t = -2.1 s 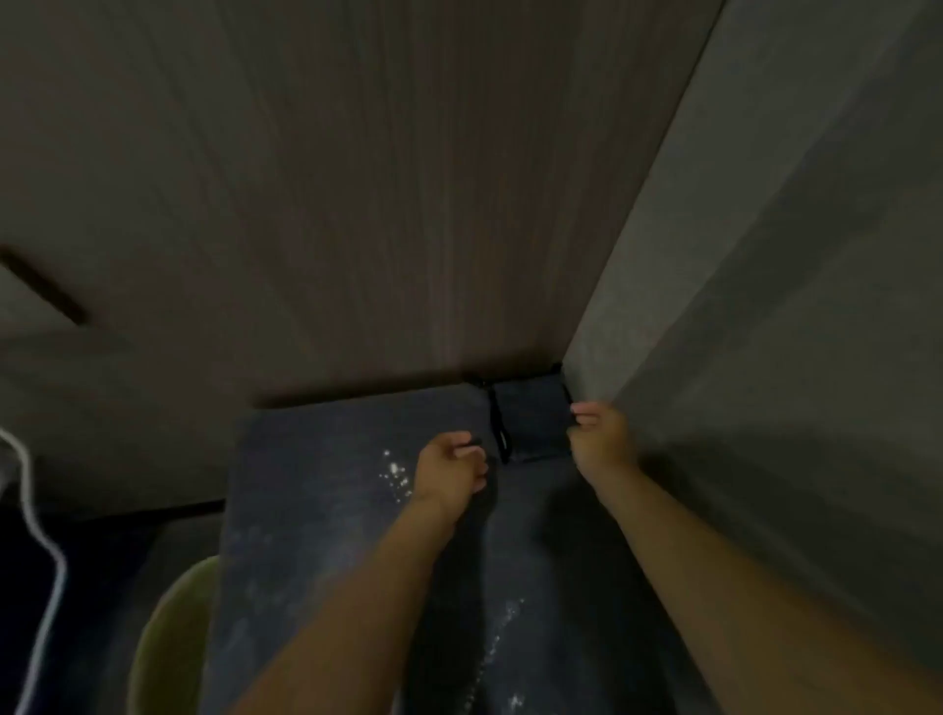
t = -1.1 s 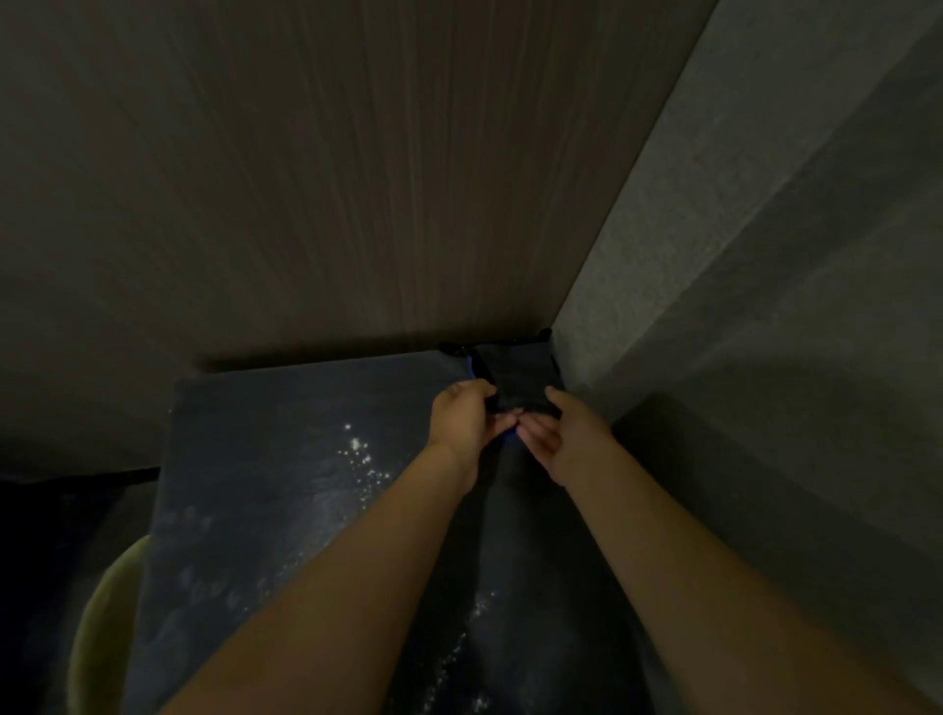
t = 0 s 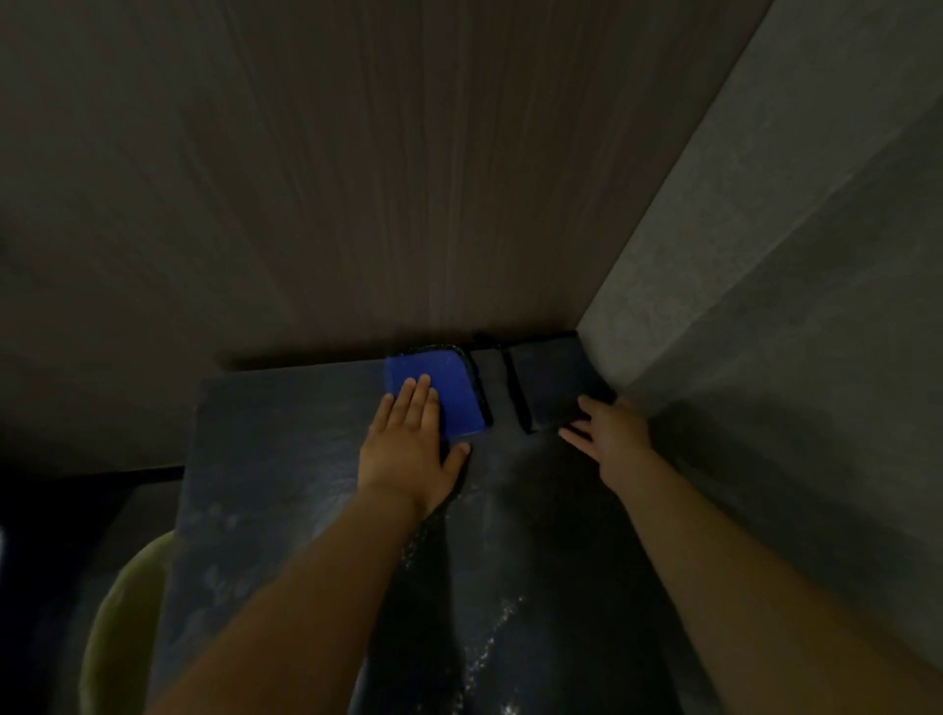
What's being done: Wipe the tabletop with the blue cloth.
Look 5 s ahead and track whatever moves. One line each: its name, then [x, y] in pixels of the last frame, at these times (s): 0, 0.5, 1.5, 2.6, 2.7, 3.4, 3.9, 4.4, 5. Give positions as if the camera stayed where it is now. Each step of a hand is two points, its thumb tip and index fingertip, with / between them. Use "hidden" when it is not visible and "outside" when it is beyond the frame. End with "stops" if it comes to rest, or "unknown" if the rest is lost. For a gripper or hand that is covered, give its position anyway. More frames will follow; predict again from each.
blue cloth with black trim: [441, 391] [426, 392] [450, 395] [275, 399] [258, 403] [270, 453] [361, 463] [419, 480] [524, 488]
left hand: [467, 435]/[432, 377] [407, 431]/[401, 387] [229, 563]/[235, 521] [229, 563]/[237, 519] [226, 566]/[238, 518] [229, 559]/[226, 526] [237, 554]/[239, 528] stops
right hand: [574, 401]/[592, 388] [428, 412]/[439, 360] [430, 412]/[436, 371] [247, 418]/[249, 374] [229, 425]/[228, 379] [249, 480]/[244, 430] [337, 488]/[338, 437] [392, 504]/[397, 449] [501, 509]/[510, 457]

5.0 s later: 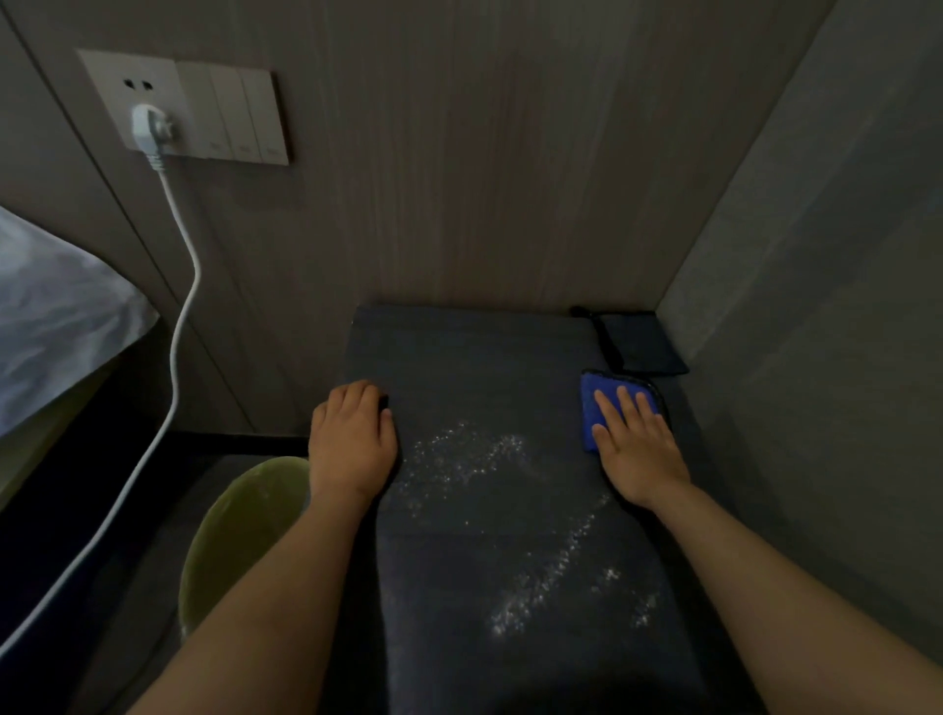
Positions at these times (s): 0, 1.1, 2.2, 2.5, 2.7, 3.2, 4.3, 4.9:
blue cloth with black trim: [617, 410] [644, 426] [552, 420] [552, 419] [534, 423] [420, 438] [404, 474] [400, 485]
left hand: [385, 412]/[380, 402] [383, 410]/[379, 401] [385, 409]/[377, 399] [380, 412]/[377, 395] [381, 410]/[377, 385] [372, 398]/[375, 386] [392, 596]/[374, 557] [392, 596]/[373, 564]
right hand: [597, 423]/[604, 388] [612, 439]/[622, 403] [532, 415]/[548, 376] [529, 415]/[546, 377] [510, 419]/[525, 378] [386, 439]/[391, 390] [373, 472]/[377, 423] [371, 492]/[374, 438]

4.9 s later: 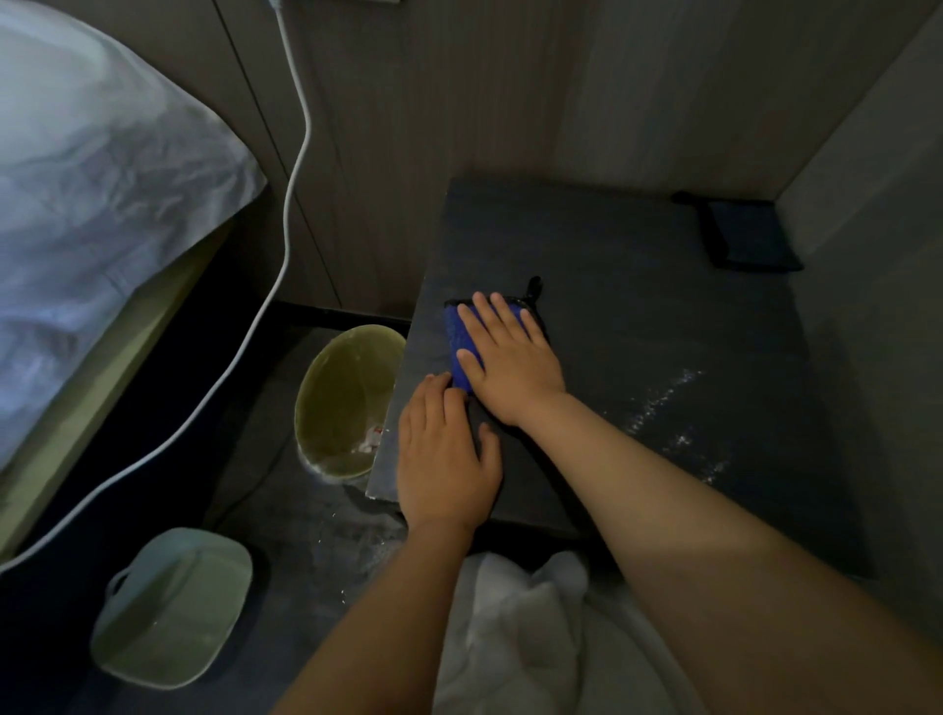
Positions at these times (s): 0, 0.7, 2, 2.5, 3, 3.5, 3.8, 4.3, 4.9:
blue cloth with black trim: [489, 342] [587, 335] [775, 387] [674, 392] [534, 366] [563, 371] [687, 380] [784, 425] [795, 489]
right hand: [464, 343]/[468, 297] [559, 333]/[568, 289] [752, 385]/[769, 345] [643, 384]/[662, 341] [505, 363]/[520, 317] [538, 369]/[543, 320] [660, 377]/[673, 332] [762, 423]/[779, 378] [767, 483]/[784, 432]

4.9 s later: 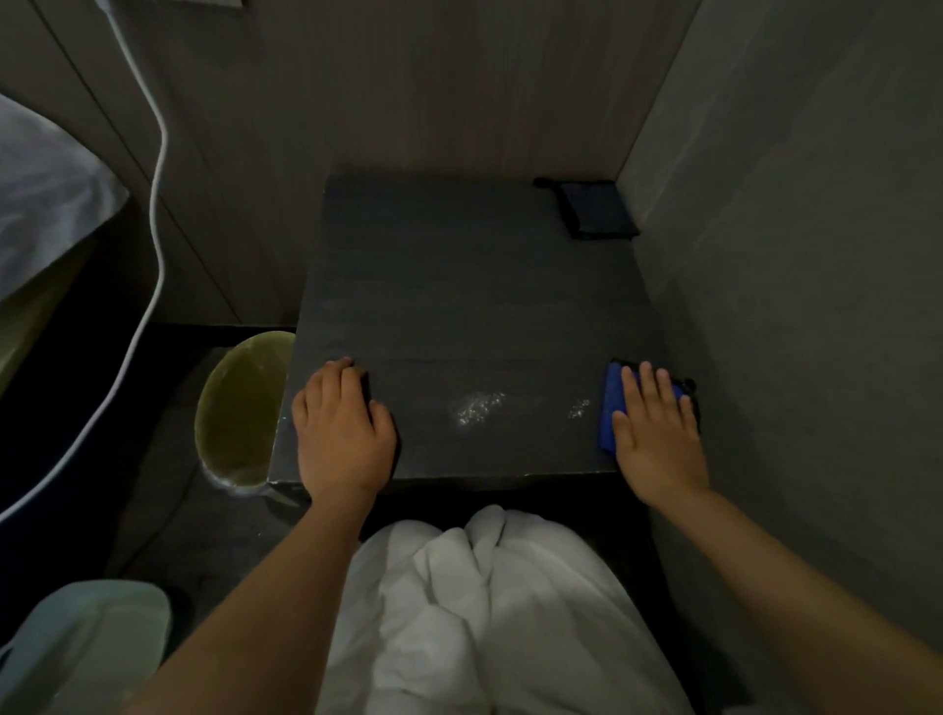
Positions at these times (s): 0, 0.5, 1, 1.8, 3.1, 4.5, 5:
blue cloth with black trim: [645, 408] [529, 413] [440, 402] [437, 406] [331, 325] [526, 279] [598, 275]
left hand: [371, 402]/[360, 379] [371, 402]/[360, 380] [366, 402]/[360, 378] [482, 491]/[459, 425] [359, 372]/[344, 325] [523, 316]/[528, 282] [595, 303]/[591, 272]
right hand: [624, 407]/[634, 365] [506, 417]/[516, 362] [407, 412]/[419, 354] [476, 419]/[447, 373] [350, 346]/[350, 303] [527, 307]/[544, 272] [591, 302]/[614, 273]

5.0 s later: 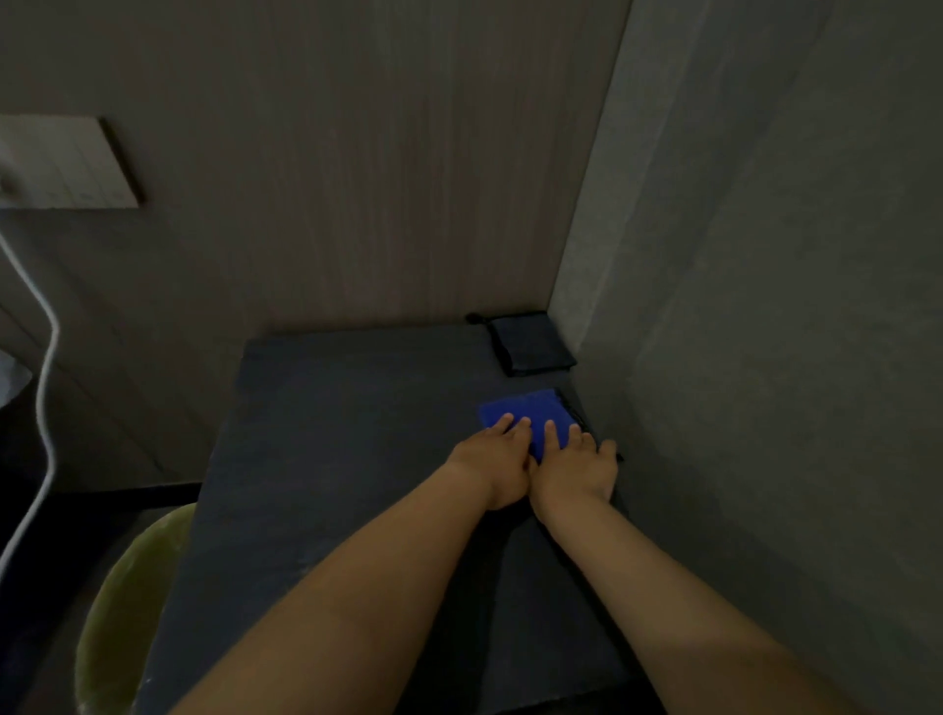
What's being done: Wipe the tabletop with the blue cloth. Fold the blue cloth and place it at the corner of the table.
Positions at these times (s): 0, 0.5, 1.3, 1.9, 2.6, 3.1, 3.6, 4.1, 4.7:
blue cloth with black trim: [533, 422] [548, 416] [556, 390] [518, 317] [511, 336] [520, 330] [499, 330] [518, 337] [525, 338]
black cloth: [529, 342] [529, 342] [529, 342] [529, 342] [529, 342] [516, 351] [503, 350] [462, 345] [453, 345]
left hand: [533, 458]/[526, 417] [498, 394]/[509, 395] [523, 384]/[519, 391] [494, 304]/[490, 307] [486, 351]/[495, 349] [512, 328]/[514, 341] [473, 333]/[476, 339] [424, 346]/[417, 354] [380, 370]/[374, 355]
right hand: [530, 452]/[553, 414] [583, 394]/[590, 411] [594, 378]/[603, 386] [566, 293]/[559, 297] [557, 317]/[551, 321] [558, 321]/[553, 323] [531, 319]/[528, 323] [565, 316]/[557, 319] [437, 341]/[449, 316]

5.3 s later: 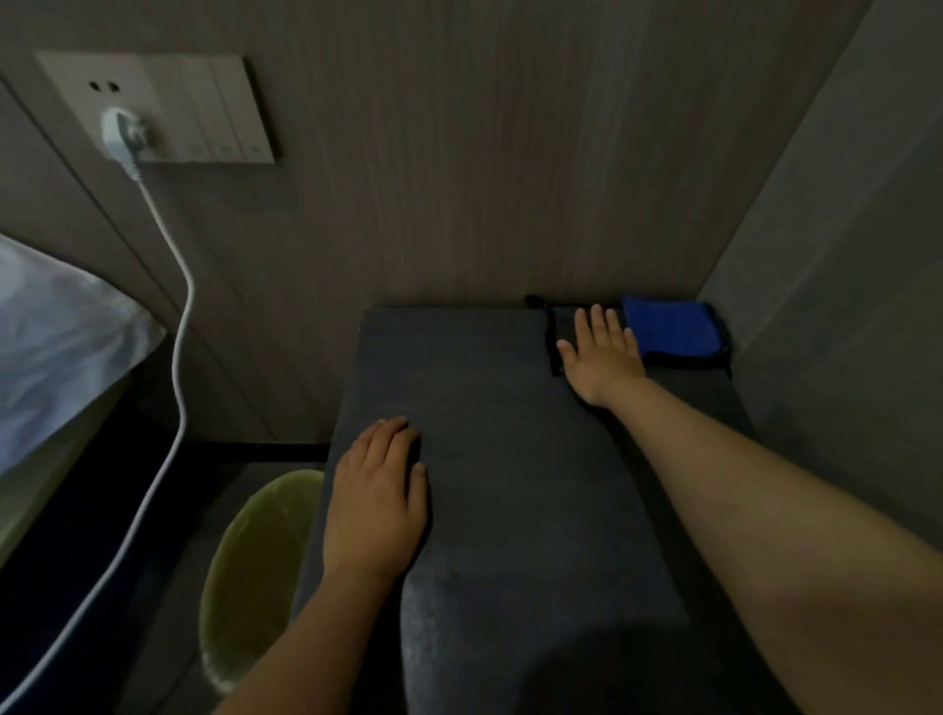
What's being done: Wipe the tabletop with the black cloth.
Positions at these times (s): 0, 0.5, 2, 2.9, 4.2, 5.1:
black cloth: [586, 339] [567, 338] [387, 390] [605, 425] [696, 424] [607, 429]
left hand: [421, 461]/[414, 434] [419, 464]/[414, 436] [407, 470]/[395, 446] [410, 472]/[394, 463] stops
right hand: [563, 340]/[584, 310] [548, 340]/[571, 309] [393, 386]/[406, 345] [581, 412]/[598, 371] [667, 410]/[693, 377] [581, 412]/[609, 376]

